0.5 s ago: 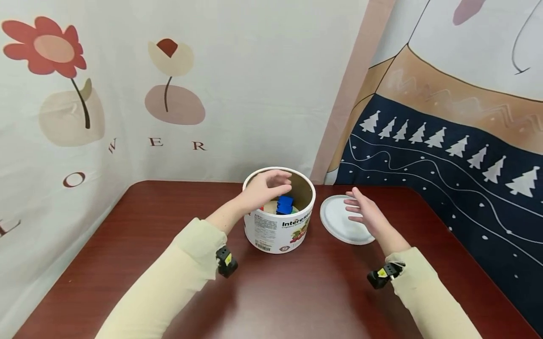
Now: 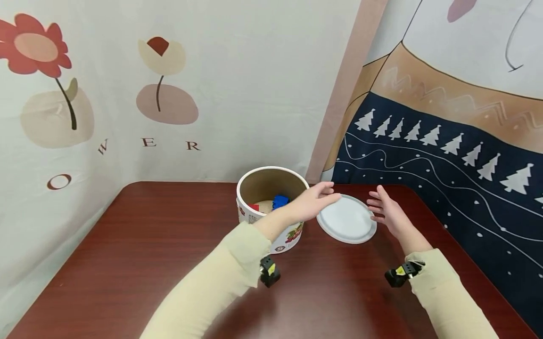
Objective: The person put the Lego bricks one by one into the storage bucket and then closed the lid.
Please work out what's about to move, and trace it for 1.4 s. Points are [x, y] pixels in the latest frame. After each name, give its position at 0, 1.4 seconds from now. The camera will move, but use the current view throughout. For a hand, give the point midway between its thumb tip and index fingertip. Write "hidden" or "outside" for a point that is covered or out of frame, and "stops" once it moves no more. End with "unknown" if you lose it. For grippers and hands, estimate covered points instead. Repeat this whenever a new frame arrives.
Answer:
left hand: [329, 190] [321, 217]
right hand: [367, 189] [372, 215]

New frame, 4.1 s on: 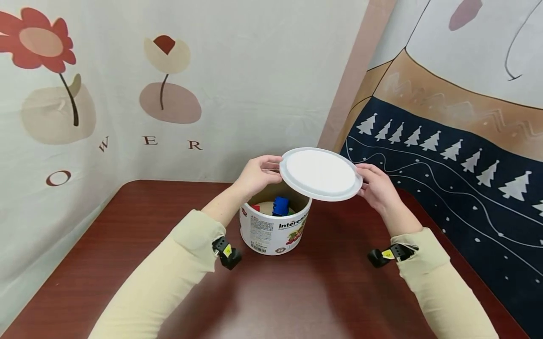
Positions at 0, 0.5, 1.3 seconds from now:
round white bucket lid: [321, 173] [299, 168] hidden
left hand: [276, 168] [254, 167] unknown
right hand: [349, 167] [329, 163] unknown

